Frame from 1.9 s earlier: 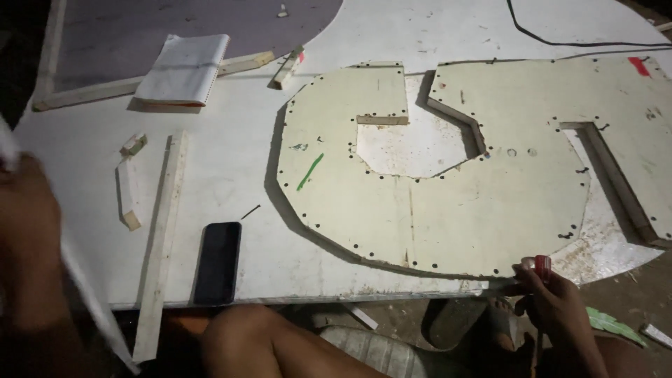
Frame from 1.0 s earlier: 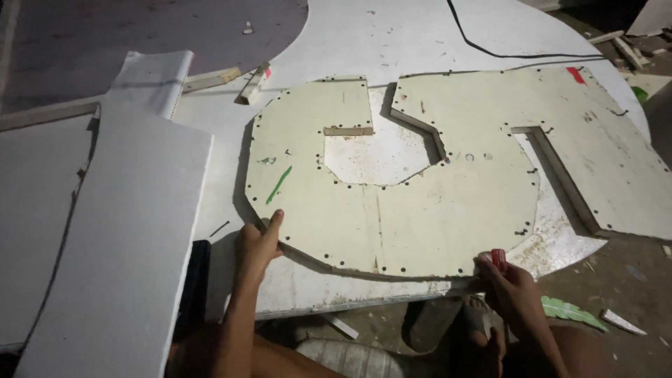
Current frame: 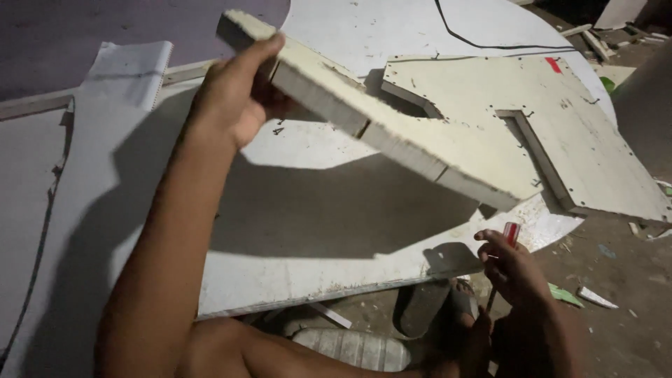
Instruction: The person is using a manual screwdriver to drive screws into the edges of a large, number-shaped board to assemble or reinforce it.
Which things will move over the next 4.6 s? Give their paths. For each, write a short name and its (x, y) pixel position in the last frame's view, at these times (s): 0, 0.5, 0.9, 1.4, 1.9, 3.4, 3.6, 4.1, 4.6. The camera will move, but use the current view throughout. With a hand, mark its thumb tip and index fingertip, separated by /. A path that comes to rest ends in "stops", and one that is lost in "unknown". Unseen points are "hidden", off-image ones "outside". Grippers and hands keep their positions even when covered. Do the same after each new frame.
large cream number-5-shaped board: (452, 136) (437, 125) (419, 127) (441, 154) (457, 160) (427, 156) (432, 156) stops
red-handled screwdriver: (504, 252) (393, 189) (301, 137) (416, 226) (540, 322) (448, 274) (445, 271) (446, 271) (451, 285)
left hand: (281, 37)/(283, 52) (283, 17)/(283, 41) (280, 28)/(260, 49) (256, 173)/(251, 178) (277, 211)/(273, 227) (363, 235)/(357, 237) (371, 232)/(365, 234) (377, 233)/(367, 241) (380, 236)/(368, 244)
right hand: (486, 234)/(477, 237) (310, 168)/(317, 169) (226, 118)/(229, 111) (332, 355)/(327, 331) (534, 333)/(528, 318) (465, 286)/(462, 276) (466, 276)/(460, 270) (461, 282)/(456, 271) (458, 299)/(465, 287)

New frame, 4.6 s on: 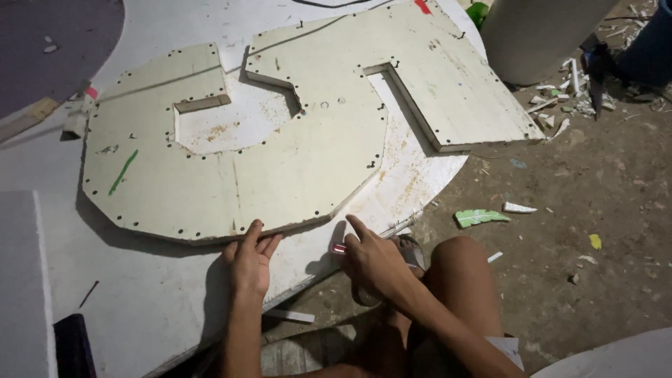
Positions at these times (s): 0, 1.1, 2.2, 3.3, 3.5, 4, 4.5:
red-handled screwdriver: (340, 249) (352, 241) (381, 204) (340, 204) (346, 205) (367, 184) (349, 187)
left hand: (260, 221)/(257, 231) (273, 237)/(280, 260) (341, 225)/(340, 195) (342, 215)/(333, 203) (342, 213)/(335, 201) (347, 221)/(341, 205) (341, 214)/(343, 210)
right hand: (349, 260)/(353, 247) (353, 258)/(355, 250) (371, 213)/(369, 208) (341, 214)/(348, 211) (342, 216)/(347, 211) (362, 183)/(357, 168) (350, 185)/(358, 165)

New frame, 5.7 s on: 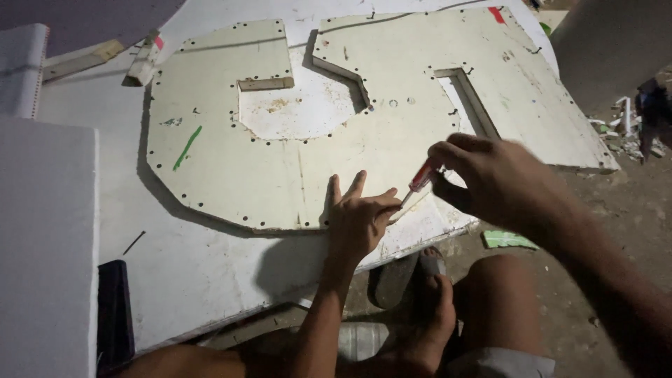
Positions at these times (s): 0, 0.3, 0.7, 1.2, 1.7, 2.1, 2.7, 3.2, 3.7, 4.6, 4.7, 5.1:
red-handled screwdriver: (419, 181) (417, 180) (421, 182) (414, 175) (424, 182) (420, 183) (421, 185) (499, 198) (536, 221) (341, 189) (340, 193) (303, 197)
left hand: (398, 212)/(403, 204) (395, 208)/(403, 205) (395, 211)/(403, 204) (398, 210)/(404, 203) (398, 210)/(405, 203) (397, 211)/(404, 206) (398, 213)/(403, 203) (394, 205)/(394, 210) (373, 202)/(353, 215) (219, 199)/(191, 187) (222, 202)/(196, 191) (225, 206)/(199, 195)
right hand: (434, 183)/(426, 165) (410, 175)/(421, 158) (430, 171)/(435, 155) (423, 173)/(425, 137) (420, 178)/(433, 156) (424, 182)/(434, 160) (435, 187)/(429, 175) (517, 203)/(508, 183) (565, 220)/(559, 217) (359, 179)/(354, 157) (358, 177)/(349, 155) (316, 190)/(302, 169)

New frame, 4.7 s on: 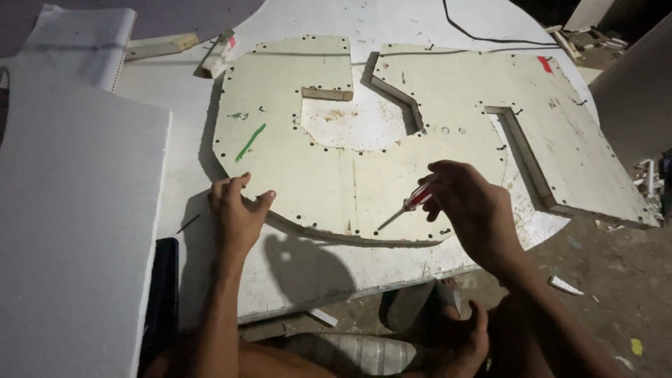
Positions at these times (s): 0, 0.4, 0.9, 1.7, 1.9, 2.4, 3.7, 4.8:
red-handled screwdriver: (412, 203) (375, 201) (363, 197) (335, 197) (337, 198) (337, 198) (313, 201) hidden
left hand: (274, 195)/(250, 181) (275, 200)/(252, 185) (276, 200)/(250, 186) (277, 196)/(255, 190) (276, 197)/(253, 190) (275, 198)/(257, 192) (320, 213)/(329, 202) (337, 201)/(334, 195)
right hand: (432, 190)/(427, 168) (388, 196)/(379, 174) (383, 190)/(373, 173) (353, 191)/(346, 174) (358, 189)/(351, 172) (360, 188)/(353, 173) (323, 195)/(333, 203) (338, 193)/(354, 199)

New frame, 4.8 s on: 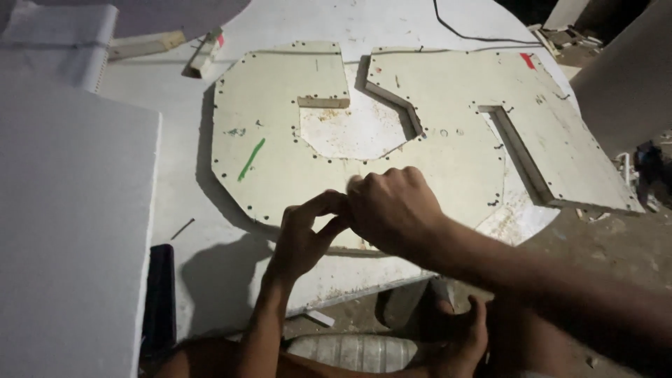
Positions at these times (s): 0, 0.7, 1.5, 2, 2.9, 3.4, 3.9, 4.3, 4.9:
left hand: (356, 218)/(353, 212) (355, 218)/(357, 203) (327, 237)/(331, 223) (338, 219)/(327, 216) (339, 220)/(328, 206) (338, 221)/(337, 211) (346, 224)/(321, 221) (349, 223)/(353, 220) (359, 222)/(344, 200)
right hand: (357, 210)/(374, 215) (339, 195)/(367, 220) (297, 217)/(325, 210) (313, 191)/(344, 217) (313, 204)/(343, 205) (329, 220)/(318, 217) (332, 221)/(336, 217) (359, 224)/(352, 220) (334, 218)/(336, 212)

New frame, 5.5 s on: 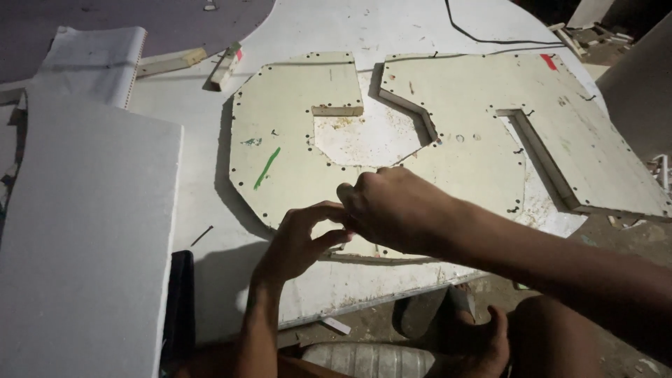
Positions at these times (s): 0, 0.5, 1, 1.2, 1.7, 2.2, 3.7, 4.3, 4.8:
left hand: (353, 237)/(356, 218) (354, 240)/(360, 219) (360, 231)/(360, 216) (349, 240)/(363, 217) (350, 221)/(335, 210) (349, 225)/(359, 213) (374, 238)/(354, 221) (363, 232)/(352, 215) (349, 230)/(359, 207)
right hand: (346, 225)/(358, 223) (361, 231)/(357, 231) (356, 229)/(356, 228) (367, 226)/(361, 223) (337, 220)/(341, 210) (353, 220)/(347, 216) (347, 222)/(349, 218) (344, 218)/(350, 211) (345, 225)/(345, 223)

